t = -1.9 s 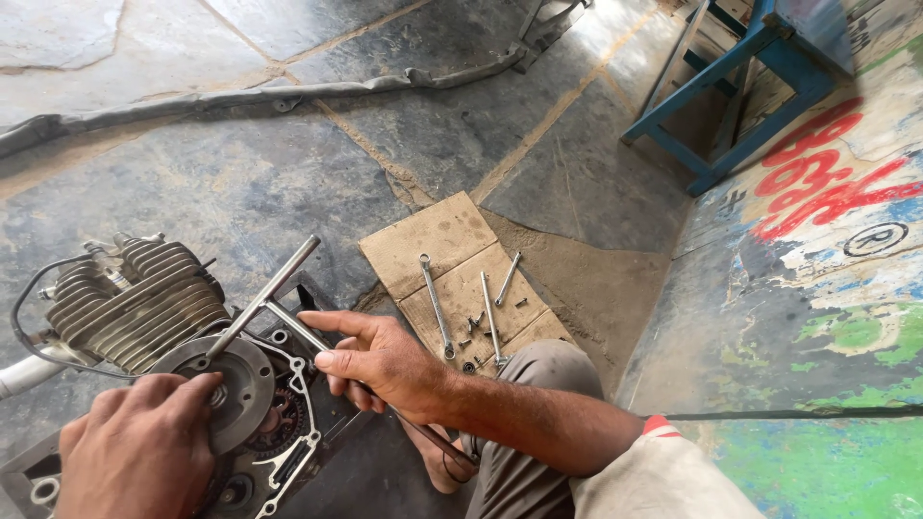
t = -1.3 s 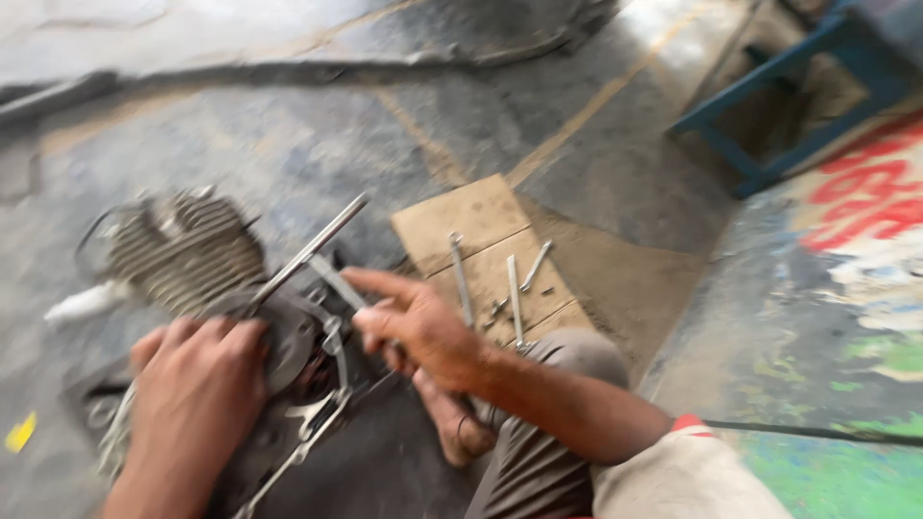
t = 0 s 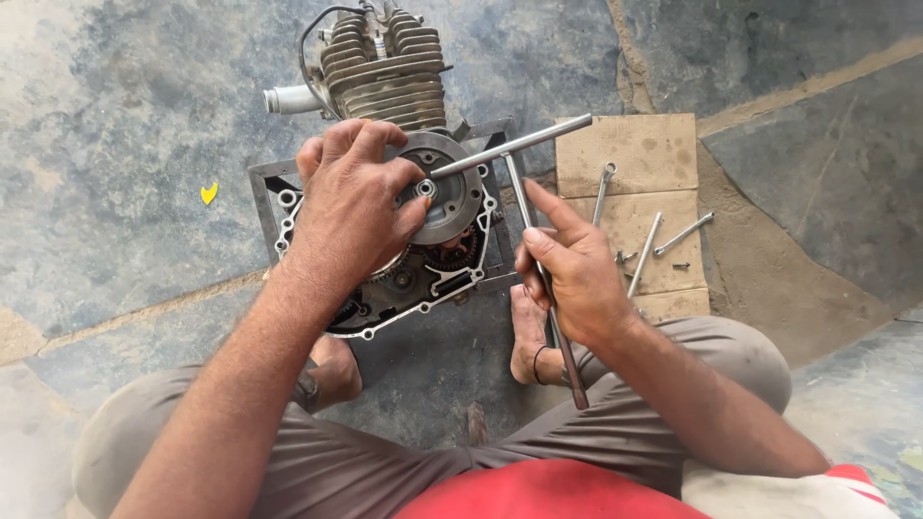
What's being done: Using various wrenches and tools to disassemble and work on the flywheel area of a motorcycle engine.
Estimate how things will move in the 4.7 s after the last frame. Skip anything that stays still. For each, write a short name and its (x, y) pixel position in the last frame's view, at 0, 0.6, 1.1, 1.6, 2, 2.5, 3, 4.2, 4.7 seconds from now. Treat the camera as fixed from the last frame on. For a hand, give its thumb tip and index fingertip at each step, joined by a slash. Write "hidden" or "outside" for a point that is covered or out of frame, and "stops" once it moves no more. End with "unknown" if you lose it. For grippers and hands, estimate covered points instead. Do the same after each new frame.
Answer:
steel T-handle socket wrench: (537, 252) (541, 249) (566, 212) (597, 159) (538, 240) (523, 249) (538, 240) (560, 245) (541, 261)
left hand: (422, 206)/(415, 183) (427, 210)/(406, 186) (410, 206)/(409, 181) (417, 204)/(400, 187) (403, 210)/(411, 177) (424, 211)/(406, 189) (409, 210)/(418, 179) (415, 201)/(421, 185) (416, 215)/(416, 185)
right hand: (534, 228)/(532, 177) (536, 236)/(535, 180) (553, 188)/(550, 133) (591, 156)/(558, 127) (533, 236)/(508, 235) (516, 240)/(492, 238) (531, 222)/(505, 208) (556, 222)/(527, 209) (542, 220)/(515, 212)

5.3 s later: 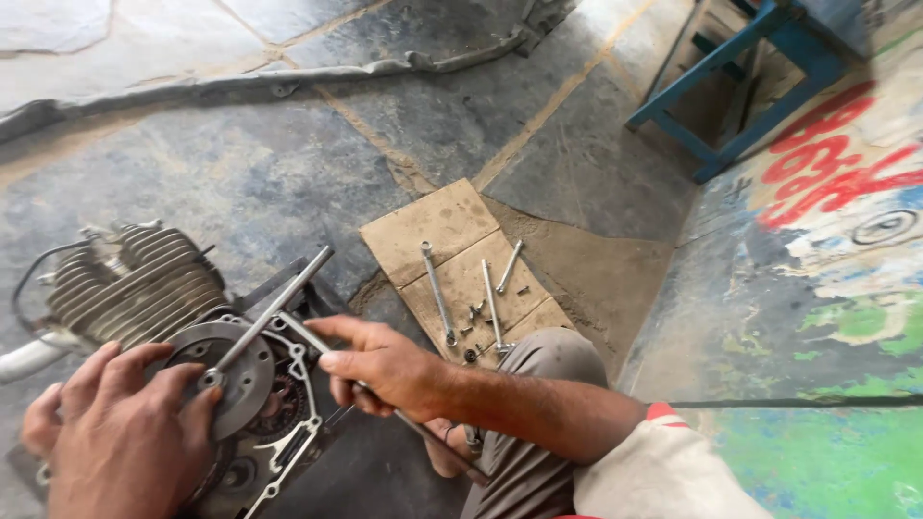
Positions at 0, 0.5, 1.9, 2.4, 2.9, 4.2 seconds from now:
steel T-handle socket wrench: (350, 375) (366, 376) (373, 386) (359, 381) (348, 380) (351, 380)
left hand: (204, 406)/(194, 382) (225, 394)/(196, 374) (225, 399)/(209, 377) (224, 397)/(198, 380) (217, 397)/(195, 381) (209, 402)/(200, 381)
right hand: (329, 358)/(307, 335) (335, 364)/(314, 310) (339, 365)/(314, 315) (331, 365)/(309, 318) (326, 359)/(304, 310) (328, 354)/(304, 311)

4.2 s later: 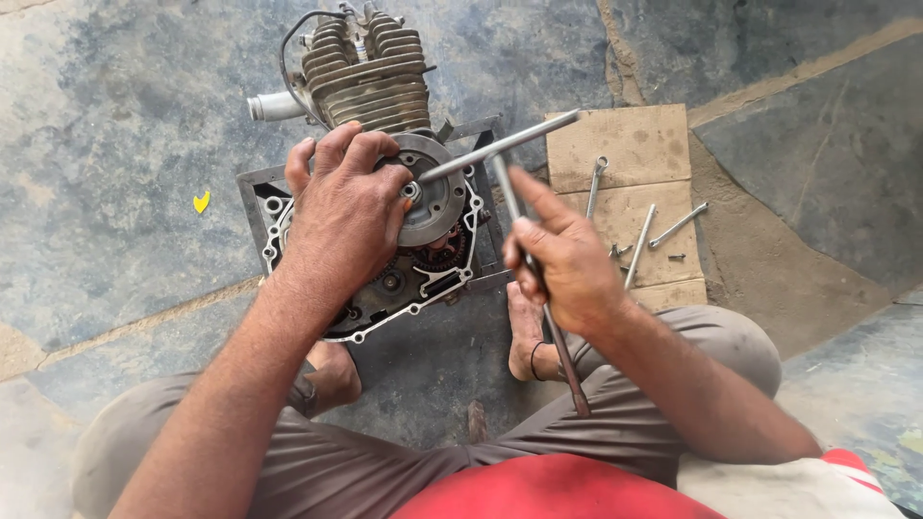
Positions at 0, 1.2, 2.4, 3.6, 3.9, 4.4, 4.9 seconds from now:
steel T-handle socket wrench: (528, 255) (545, 241) (548, 253) (573, 241) (563, 245) (546, 247) (544, 249)
left hand: (404, 207)/(405, 185) (414, 207)/(396, 187) (404, 199)/(413, 184) (443, 194)/(416, 190) (435, 194)/(408, 192) (423, 215)/(410, 193) (423, 211)/(389, 202)
right hand: (524, 219)/(516, 167) (539, 212)/(536, 162) (536, 226)/(529, 176) (560, 203)/(559, 146) (550, 209)/(548, 152) (543, 214)/(538, 160) (538, 216)/(533, 163)

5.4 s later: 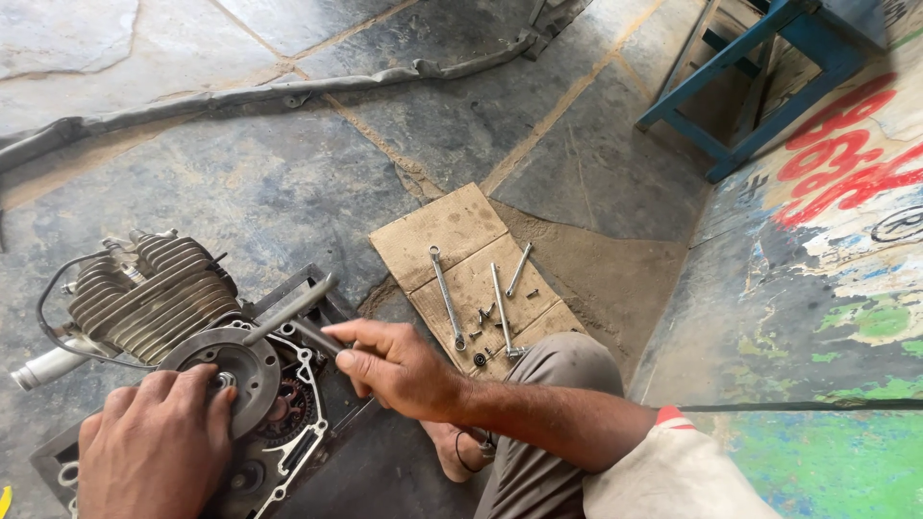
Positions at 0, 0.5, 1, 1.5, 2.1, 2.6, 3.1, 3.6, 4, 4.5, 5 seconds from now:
steel T-handle socket wrench: (358, 360) (358, 419) (365, 414) (350, 442) (343, 408) (343, 397) (341, 414) (341, 410) (342, 420) (348, 413) (372, 364)
left hand: (228, 398)/(204, 377) (231, 398)/(203, 387) (216, 400)/(210, 370) (197, 427)/(188, 415) (177, 415)/(194, 397) (177, 422)/(198, 404) (178, 419)/(198, 395) (174, 423)/(194, 393) (180, 424)/(197, 377) (190, 422)/(195, 399) (203, 412)/(213, 380)
right hand: (343, 357)/(321, 338) (336, 456)/(317, 440) (343, 448)/(331, 438) (329, 460)/(319, 451) (323, 438)/(303, 423) (320, 433)/(301, 415) (313, 447)/(296, 427) (313, 445)/(298, 424) (316, 447)/(301, 425) (321, 441)/(309, 423) (334, 388)/(324, 367)

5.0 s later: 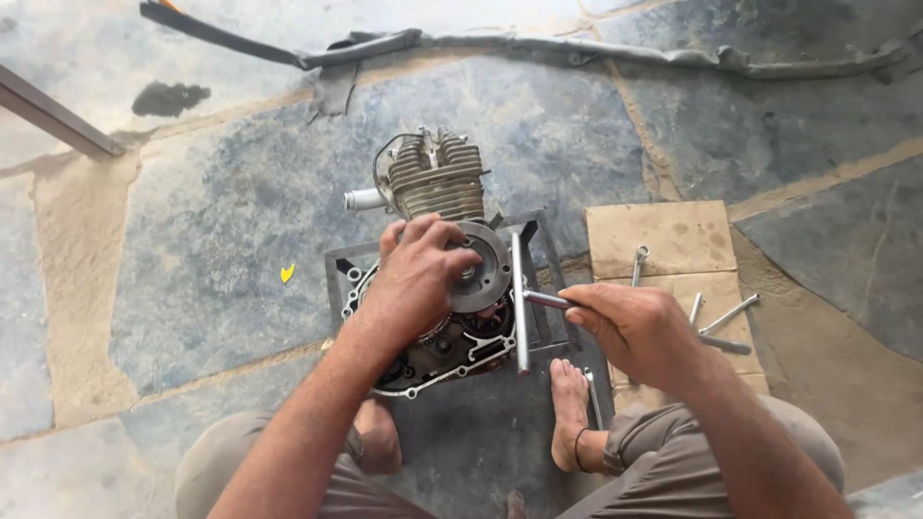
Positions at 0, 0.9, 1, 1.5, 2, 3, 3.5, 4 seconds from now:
steel T-handle socket wrench: (609, 314) (681, 254) (685, 253) (667, 254) (624, 283) (609, 300) (598, 311) (593, 309)
left hand: (457, 281)/(472, 263) (481, 282)/(474, 261) (474, 266)/(459, 258) (460, 270)/(454, 264) (467, 277)/(467, 254) (479, 271)/(459, 263) (474, 279)/(471, 254) (486, 272)/(460, 262)
right hand: (568, 315)/(566, 295) (689, 209)/(658, 216) (699, 203)/(664, 211) (682, 209)/(648, 215) (624, 239)/(599, 232) (602, 251)/(580, 242) (588, 261)/(567, 251) (581, 265)/(560, 254)

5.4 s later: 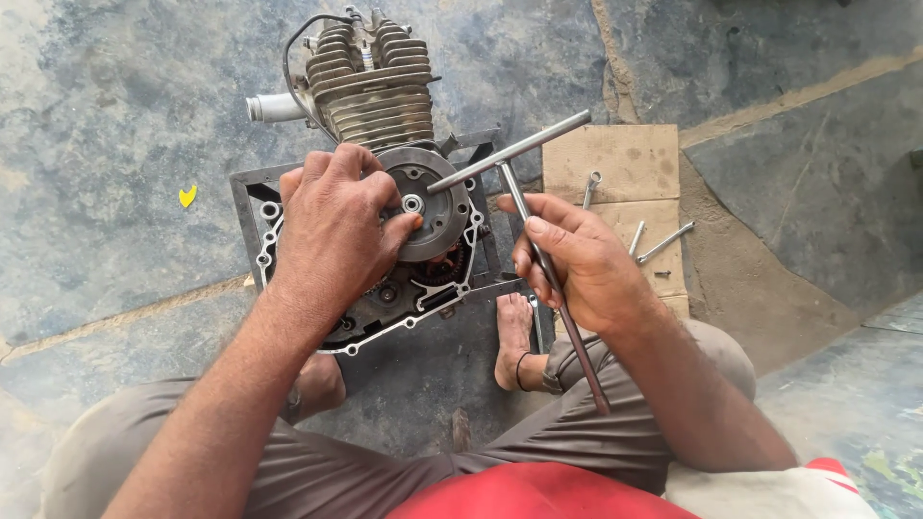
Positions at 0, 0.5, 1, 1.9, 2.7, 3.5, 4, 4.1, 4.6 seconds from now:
steel T-handle socket wrench: (542, 259) (543, 257) (541, 255) (534, 261) (537, 263) (527, 276) (587, 231) (593, 231) outside
left hand: (414, 228)/(392, 208) (406, 226)/(406, 187) (400, 220)/(415, 195) (415, 215)/(399, 185) (409, 217)/(396, 189) (416, 213)/(399, 191) (399, 213)/(409, 190) (402, 215)/(407, 191) (385, 189)/(390, 161)
right hand: (535, 220)/(504, 205) (535, 220)/(504, 205) (534, 219)/(503, 204) (523, 221)/(496, 207) (532, 221)/(504, 209) (517, 229)/(493, 216) (595, 173)/(565, 152) (611, 159)/(580, 140) outside

